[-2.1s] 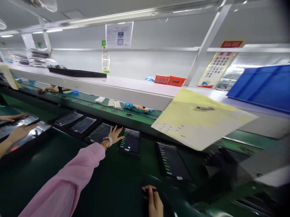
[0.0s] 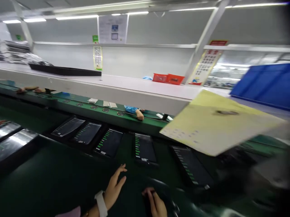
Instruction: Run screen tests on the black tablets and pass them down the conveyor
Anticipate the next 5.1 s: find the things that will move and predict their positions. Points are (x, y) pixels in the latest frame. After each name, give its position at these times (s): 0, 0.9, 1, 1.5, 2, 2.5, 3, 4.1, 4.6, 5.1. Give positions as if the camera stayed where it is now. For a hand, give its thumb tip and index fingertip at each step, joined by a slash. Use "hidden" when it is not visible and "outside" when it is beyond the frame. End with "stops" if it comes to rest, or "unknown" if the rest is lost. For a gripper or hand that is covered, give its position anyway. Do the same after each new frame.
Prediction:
short black cable with metal ring: (150, 192) (130, 191) (130, 191) (123, 188) (129, 189) (138, 201) (138, 196) (132, 195) stops
left hand: (125, 176)/(127, 171) (134, 185)/(135, 193) (134, 186)/(135, 193) (131, 189)/(133, 195) (130, 189)/(134, 195) (127, 190)/(131, 199) (133, 206)/(137, 214) (134, 199)/(136, 211) (135, 200)/(139, 215) (134, 198)/(135, 210)

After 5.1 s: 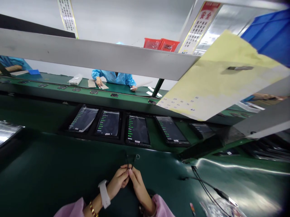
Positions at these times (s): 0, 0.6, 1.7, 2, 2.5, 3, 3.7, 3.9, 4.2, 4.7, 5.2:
short black cable with metal ring: (130, 166) (133, 165) (136, 169) (137, 170) (137, 170) (137, 169) (138, 169) stops
left hand: (130, 169)/(131, 176) (134, 172)/(135, 182) (133, 172)/(131, 184) (133, 172)/(132, 184) (133, 171)/(132, 183) (127, 164)/(132, 170) (130, 167)/(133, 169) (129, 165)/(133, 172) (131, 167)/(130, 178) stops
right hand: (130, 170)/(123, 168) (132, 168)/(126, 161) (132, 169)/(124, 164) (132, 169)/(124, 165) (133, 169)/(125, 164) (142, 165)/(136, 156) (134, 166)/(128, 161) stops

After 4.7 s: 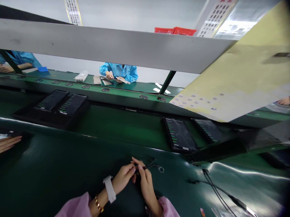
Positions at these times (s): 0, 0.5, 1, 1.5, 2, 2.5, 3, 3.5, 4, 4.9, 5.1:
left hand: (137, 166)/(137, 175) (137, 167)/(135, 176) (137, 167)/(136, 176) (137, 167)/(137, 173) (134, 166)/(137, 171) (134, 166)/(137, 171) (132, 162)/(135, 165) (132, 163)/(133, 162) (133, 164)/(133, 169) (133, 166)/(134, 170) (131, 166)/(133, 170)
right hand: (139, 165)/(133, 159) (140, 165)/(132, 160) (139, 165)/(132, 160) (139, 165)/(132, 160) (139, 166)/(132, 161) (139, 166)/(132, 161) (140, 166)/(134, 159) (141, 165)/(135, 164) (140, 165)/(134, 165) (142, 164)/(136, 169) (141, 165)/(135, 168)

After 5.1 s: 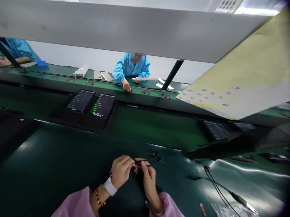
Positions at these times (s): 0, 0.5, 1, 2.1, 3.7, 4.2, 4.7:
short black cable with metal ring: (147, 163) (147, 163) (147, 162) (147, 163) hidden (141, 160) (141, 160)
left hand: (132, 162)/(134, 166) (133, 161)/(134, 165) (134, 163)/(136, 165) (133, 162)/(136, 162) (126, 91)/(126, 87) (107, 107)/(109, 102) (133, 162)/(131, 147)

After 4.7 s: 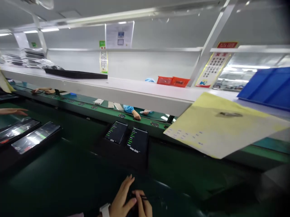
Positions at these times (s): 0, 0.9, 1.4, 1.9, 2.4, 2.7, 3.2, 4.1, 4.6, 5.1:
left hand: (134, 198)/(134, 179) (131, 195)/(132, 196) (131, 198)/(131, 202) (130, 197)/(130, 201) (130, 196)/(130, 201) (129, 194)/(130, 200) stops
right hand: (137, 193)/(133, 193) (139, 192)/(135, 196) (138, 193)/(135, 198) (140, 195)/(134, 198) (140, 195)/(133, 200) (140, 196)/(133, 202) (137, 197)/(133, 200) (135, 200)/(133, 196) stops

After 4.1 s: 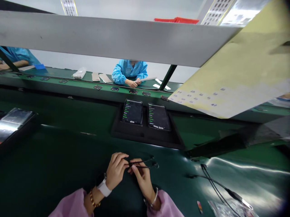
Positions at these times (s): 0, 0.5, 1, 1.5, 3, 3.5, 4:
black foam tray: (14, 139) (14, 139) (14, 139) (14, 139) (14, 139) (14, 139) (46, 187)
black tablet: (12, 124) (12, 124) (12, 124) (12, 124) (12, 124) (12, 124) (84, 153)
black tablet: hidden hidden hidden hidden (5, 137) (5, 137) (46, 152)
left hand: (124, 162)/(127, 166) (126, 163)/(128, 165) (126, 163)/(129, 165) (125, 163)/(128, 166) (127, 163)/(129, 164) (65, 179)/(70, 173) (40, 171)/(43, 166)

